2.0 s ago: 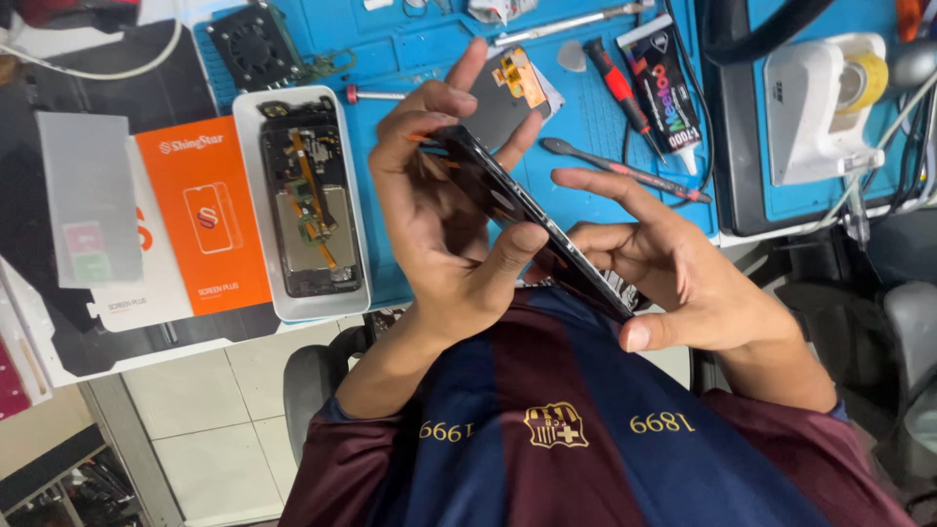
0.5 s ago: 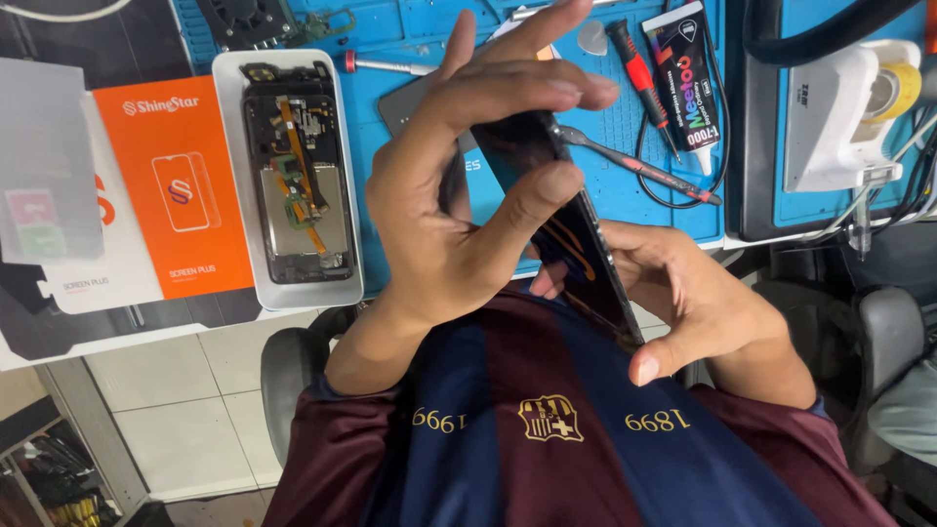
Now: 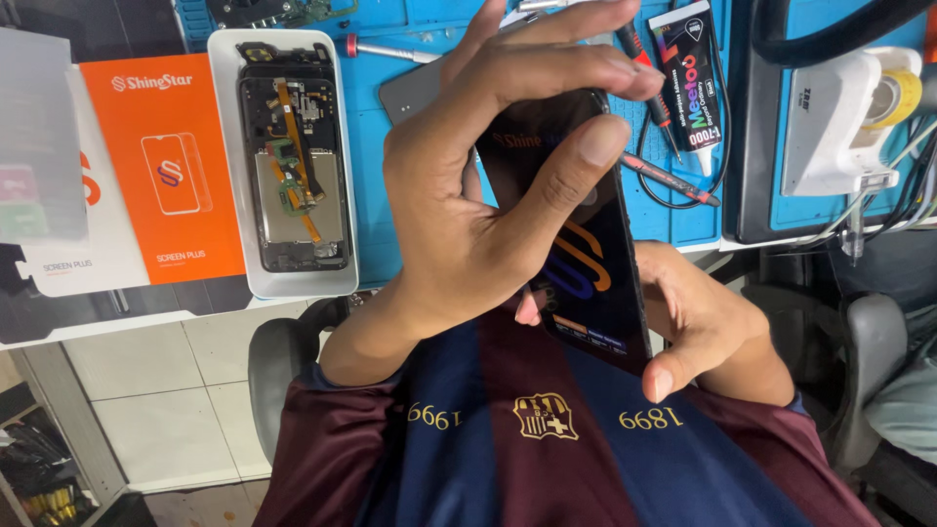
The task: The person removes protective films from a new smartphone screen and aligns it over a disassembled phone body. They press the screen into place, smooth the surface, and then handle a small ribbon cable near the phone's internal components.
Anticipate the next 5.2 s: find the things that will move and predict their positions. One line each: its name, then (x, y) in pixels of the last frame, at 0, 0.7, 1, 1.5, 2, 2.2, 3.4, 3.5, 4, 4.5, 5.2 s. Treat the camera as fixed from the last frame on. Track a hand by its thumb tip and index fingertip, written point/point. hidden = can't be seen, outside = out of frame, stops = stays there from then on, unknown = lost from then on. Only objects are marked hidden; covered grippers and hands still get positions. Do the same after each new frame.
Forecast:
smartphone body with new screen: (568, 234) (566, 242) (563, 234) (590, 227) (694, 210) (679, 202) (598, 211) (583, 208) (530, 235) (513, 233) (520, 227)
left hand: (614, 129)/(607, 113) (606, 126)/(595, 128) (609, 123)/(594, 108) (676, 285)/(643, 48) (606, 284)/(567, 46) (659, 344)/(612, 67) (543, 372)/(535, 169) (549, 361)/(526, 173) (478, 299)/(447, 195) (462, 290)/(442, 190) (464, 287)/(454, 191)
right hand: (661, 402)/(542, 301) (651, 404)/(528, 301) (660, 359)/(542, 299) (691, 349)/(551, 226) (812, 328)/(611, 270) (806, 296)/(621, 275) (628, 368)/(579, 227) (613, 336)/(600, 200) (588, 290)/(587, 190) (580, 286)/(568, 176) (698, 208)/(722, 211)

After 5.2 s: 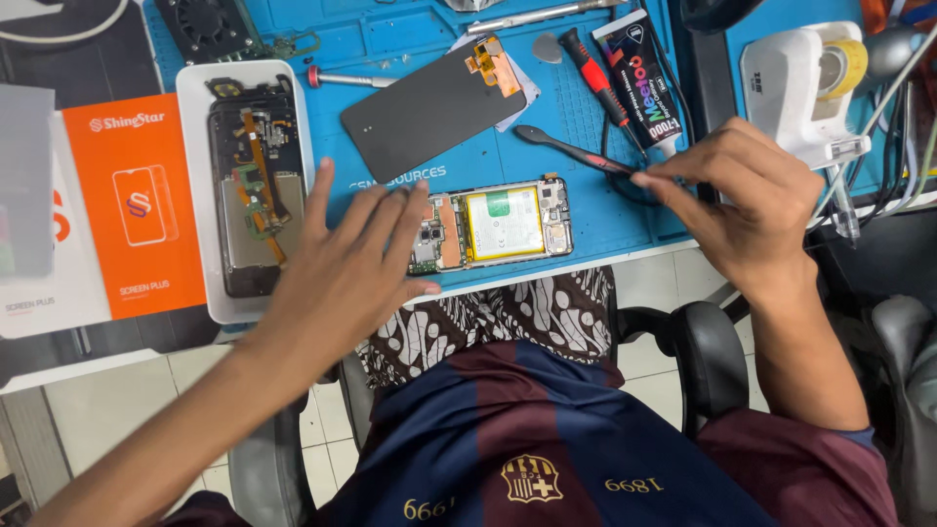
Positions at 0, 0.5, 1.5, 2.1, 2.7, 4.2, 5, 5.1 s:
small green circuit board with orange flex: (261, 214) (261, 214) (261, 214) (242, 207) (461, 239) (268, 228) stops
left hand: (436, 286)/(416, 189) (214, 116)/(186, 135) (266, 253)/(230, 145) (263, 255)/(221, 138) (453, 307)/(473, 203) (302, 269)/(239, 187) (575, 231)/(569, 206) (575, 227)/(572, 203)
right hand: (642, 175)/(661, 169) (728, 164)/(729, 186) (661, 172)/(663, 175) (591, 206)/(608, 197) (475, 319)/(436, 149) (254, 178)/(255, 171) (595, 227)/(607, 181) (599, 228)/(609, 184)

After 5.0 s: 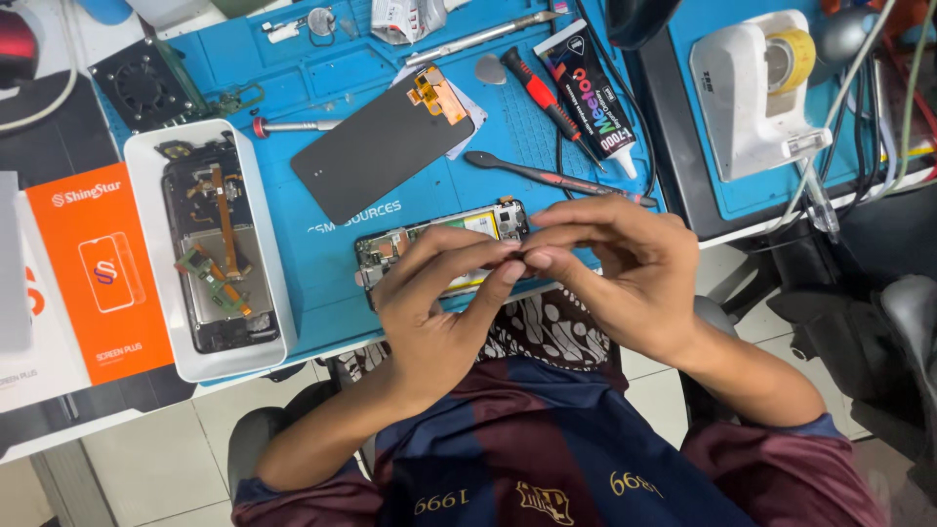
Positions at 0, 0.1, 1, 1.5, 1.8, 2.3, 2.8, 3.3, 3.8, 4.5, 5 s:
tiny black phone component: (523, 263) (525, 261) (426, 258) (417, 255) (424, 259) (458, 300) (474, 308) (499, 318) (487, 327) (538, 329) (502, 328)
left hand: (517, 266)/(505, 243) (517, 261)/(509, 240) (420, 265)/(427, 255) (412, 269)/(432, 263) (413, 271)/(436, 260) (436, 314)/(420, 300) (440, 319)/(425, 298) (400, 289)/(328, 205) (476, 353)/(462, 331) (474, 351)/(458, 321) (482, 341)/(475, 320)
right hand: (540, 258)/(545, 210) (544, 258)/(549, 212) (450, 77)/(433, 67) (421, 247)/(412, 235) (435, 251)/(429, 245) (472, 284)/(478, 267) (489, 299)/(496, 283) (511, 307)/(526, 292) (501, 324)/(508, 309) (537, 321)/(566, 309) (520, 332)/(530, 325)

